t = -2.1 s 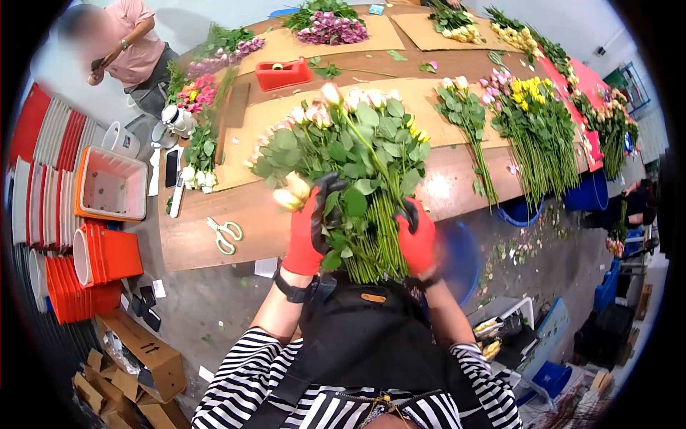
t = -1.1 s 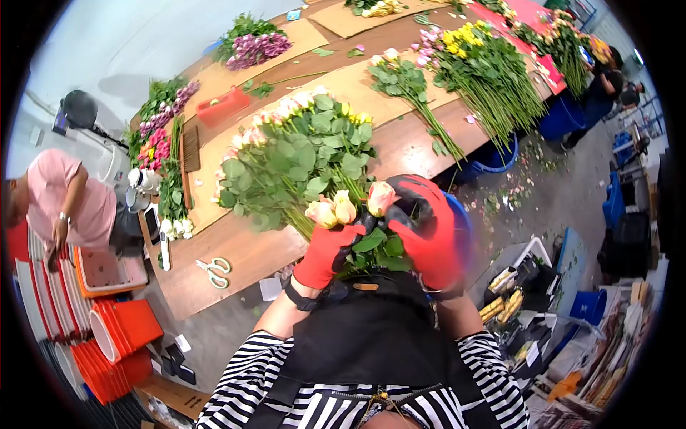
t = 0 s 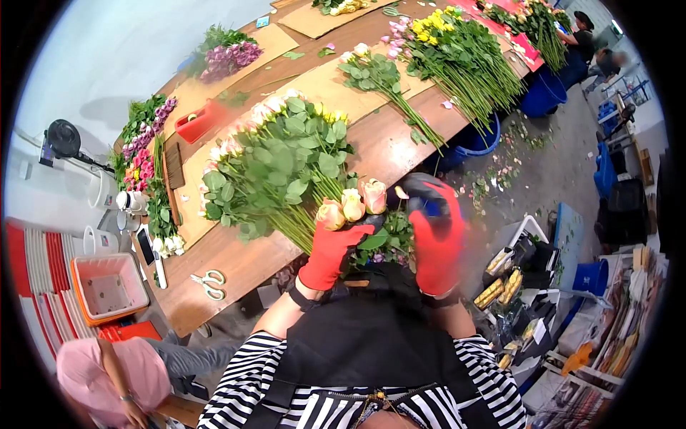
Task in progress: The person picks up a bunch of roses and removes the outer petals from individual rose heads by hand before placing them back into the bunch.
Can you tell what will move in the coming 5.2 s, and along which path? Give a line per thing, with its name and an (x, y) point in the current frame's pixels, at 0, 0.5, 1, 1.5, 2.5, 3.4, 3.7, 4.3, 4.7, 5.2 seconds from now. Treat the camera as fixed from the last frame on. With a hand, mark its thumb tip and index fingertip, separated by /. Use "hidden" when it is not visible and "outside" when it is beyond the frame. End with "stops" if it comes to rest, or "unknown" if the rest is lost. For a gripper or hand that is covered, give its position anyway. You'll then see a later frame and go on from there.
bunch of peach-pink roses: (359, 214) (361, 218) (360, 212) (356, 205) (313, 209) (251, 196) (277, 181) (299, 197) (313, 200) (326, 202)
left hand: (367, 236)/(364, 217) (366, 232)/(367, 215) (366, 224)/(364, 207) (362, 220)/(359, 192) (312, 216)/(306, 202) (251, 181)/(261, 166) (280, 196)/(271, 173) (296, 209)/(299, 195) (317, 213)/(316, 189) (331, 224)/(336, 211)
right hand: (406, 213)/(418, 190) (407, 203)/(391, 191) (387, 208)/(388, 190) (411, 188)/(410, 174) (379, 189)/(379, 176) (345, 186)/(345, 172) (359, 225)/(355, 209) (334, 191)/(334, 155) (334, 181)/(333, 160) (371, 184)/(375, 160)

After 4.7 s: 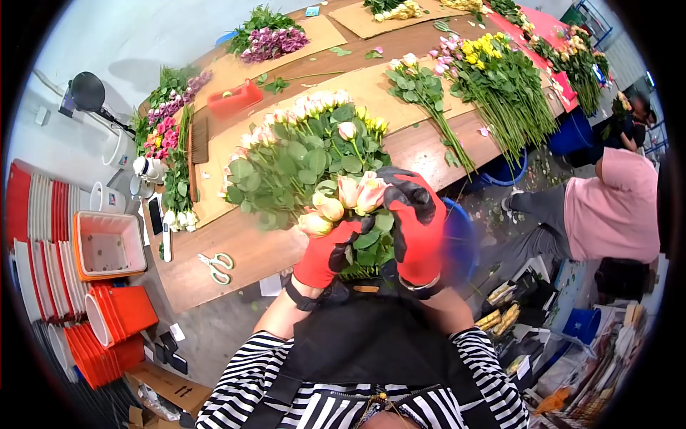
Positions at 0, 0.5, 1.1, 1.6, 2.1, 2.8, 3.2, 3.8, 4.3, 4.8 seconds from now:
bunch of peach-pink roses: (354, 211) (365, 215) (372, 220) (374, 220) (366, 217) (313, 211) (325, 195) (352, 212) (371, 223) (378, 222)
left hand: (357, 226)/(358, 201) (365, 238)/(374, 226) (379, 240)/(387, 233) (375, 249)/(387, 235) (375, 237)/(380, 224) (325, 226)/(315, 201) (335, 210)/(329, 182) (355, 228)/(355, 209) (380, 241)/(382, 225) (383, 247)/(389, 230)
right hand: (387, 201)/(390, 180) (421, 211)/(428, 187) (417, 214)/(426, 195) (427, 215)/(431, 199) (413, 224)/(421, 211) (377, 202)/(387, 189) (385, 236)/(385, 217) (394, 261)/(391, 236) (406, 220)/(425, 200) (432, 227)/(446, 202)

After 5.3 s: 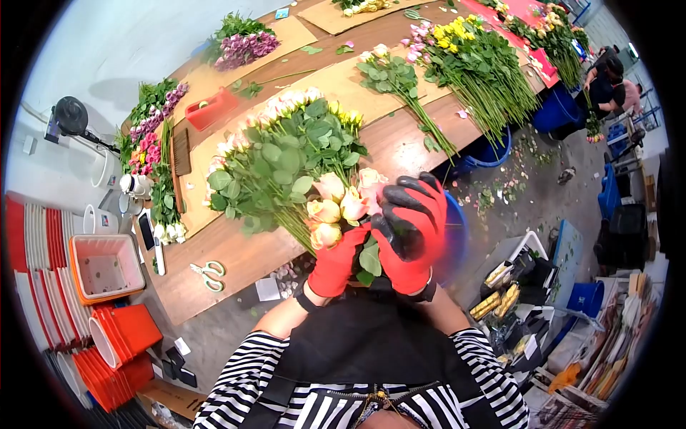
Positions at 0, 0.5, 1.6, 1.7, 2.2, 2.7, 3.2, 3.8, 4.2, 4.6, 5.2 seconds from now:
bunch of peach-pink roses: (348, 212) (358, 215) (347, 227) (341, 227) (278, 211) (356, 144) (398, 86) (395, 91) stops
bunch of peach-pink roses: hidden hidden hidden hidden hidden hidden hidden hidden (309, 126) (296, 157) (356, 206)
left hand: (367, 232)/(367, 216) (369, 239)/(376, 225) (349, 228)/(348, 202) (328, 224)/(328, 197) (232, 177)/(250, 163) (283, 170)/(292, 153) (272, 210)/(282, 196) (297, 208)/(300, 197) (293, 178)/(294, 165) (278, 174)/(274, 156) (353, 223)/(338, 196)
right hand: (372, 218)/(390, 209) (389, 215)/(407, 187) (417, 196)/(415, 181) (425, 195)/(426, 176) (350, 259)/(344, 222) (416, 215)/(414, 198) (406, 121)/(417, 104) (349, 184)/(352, 172) (355, 193)/(357, 178) (364, 229)/(362, 212) (371, 226)/(384, 189)

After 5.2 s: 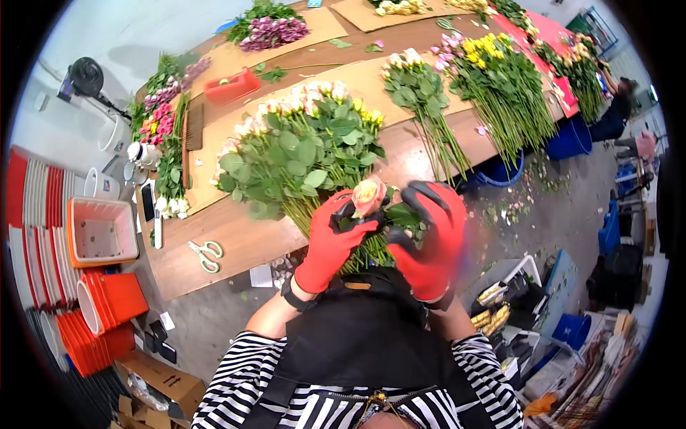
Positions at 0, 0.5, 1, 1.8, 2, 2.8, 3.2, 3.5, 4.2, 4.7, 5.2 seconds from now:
bunch of peach-pink roses: (375, 209) (382, 217) (386, 214) (387, 210) (389, 209) (360, 211) (299, 210) (281, 200) (296, 171) (356, 223) (366, 241)
left hand: (369, 225)/(358, 196) (372, 231)/(373, 210) (385, 225)/(373, 207) (392, 224)/(378, 197) (393, 226)/(381, 199) (351, 209)/(352, 194) (302, 209)/(304, 191) (278, 172)/(293, 164) (303, 180)/(300, 164) (356, 236)/(362, 207) (376, 254)/(376, 219)
right hand: (391, 232)/(411, 197) (417, 205)/(411, 191) (395, 221)/(412, 200) (396, 217)/(414, 198) (405, 210)/(412, 196) (428, 205)/(417, 206) (352, 184)/(362, 170) (360, 184)/(366, 169) (375, 237)/(378, 217) (375, 215)/(388, 188) (423, 207)/(415, 190)

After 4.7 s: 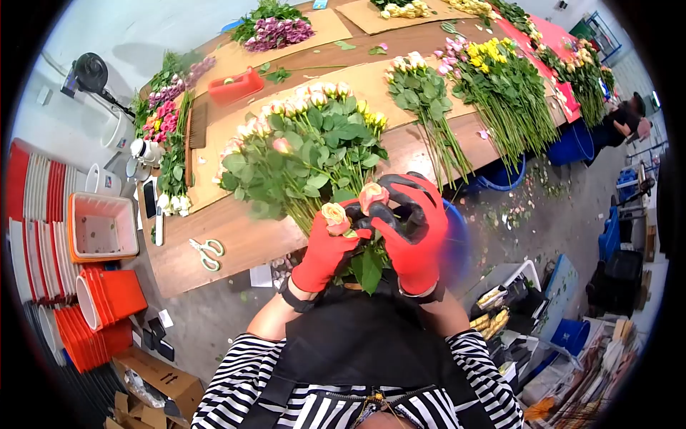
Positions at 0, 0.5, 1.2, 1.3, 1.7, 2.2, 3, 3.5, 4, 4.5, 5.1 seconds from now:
bunch of peach-pink roses: (359, 223) (369, 241) (373, 243) (373, 244) (370, 232) (367, 227) (375, 237) (371, 228) (302, 222) (267, 225) (303, 198)
left hand: (359, 236)/(365, 207) (378, 253)/(379, 219) (384, 252)/(378, 226) (385, 250)/(376, 223) (375, 240)/(375, 219) (369, 239)/(373, 213) (373, 253)/(382, 221) (367, 242)/(371, 214) (283, 221)/(299, 208) (263, 208)/(273, 196) (305, 194)/(315, 180)
right hand: (378, 215)/(391, 189) (426, 208)/(418, 191) (398, 238)/(414, 221) (403, 235)/(414, 221) (398, 238)/(403, 229) (409, 268)/(409, 239) (400, 226)/(413, 206) (404, 227)/(412, 212) (410, 232)/(412, 222) (356, 196)/(361, 182) (383, 232)/(391, 208)

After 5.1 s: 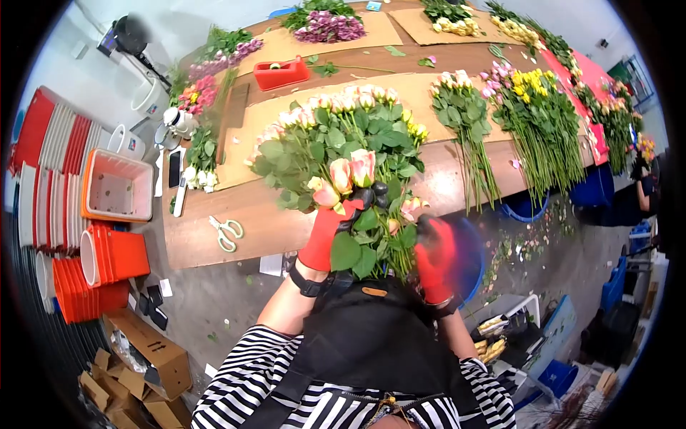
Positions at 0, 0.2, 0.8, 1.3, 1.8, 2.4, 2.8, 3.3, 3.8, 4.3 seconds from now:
bunch of peach-pink roses: (352, 198) (376, 217) (387, 218) (399, 225) (405, 224) (402, 222) (409, 231) (404, 228) (370, 216) (322, 219)
left hand: (355, 195)/(366, 183) (385, 232)/(385, 212) (386, 225)/(391, 213) (401, 240)/(402, 220) (412, 225)/(411, 203) (403, 231)/(409, 216) (414, 250)/(412, 226) (402, 239)/(406, 234) (376, 223)/(378, 209) (318, 208)/(326, 199)
right hand: (416, 244)/(428, 222) (431, 240)/(446, 211) (460, 225)/(456, 217) (448, 223)/(455, 204) (459, 228)/(464, 207) (457, 213)/(448, 210) (456, 234)/(471, 207) (446, 242)/(455, 224) (433, 212)/(439, 198) (391, 201)/(400, 191)

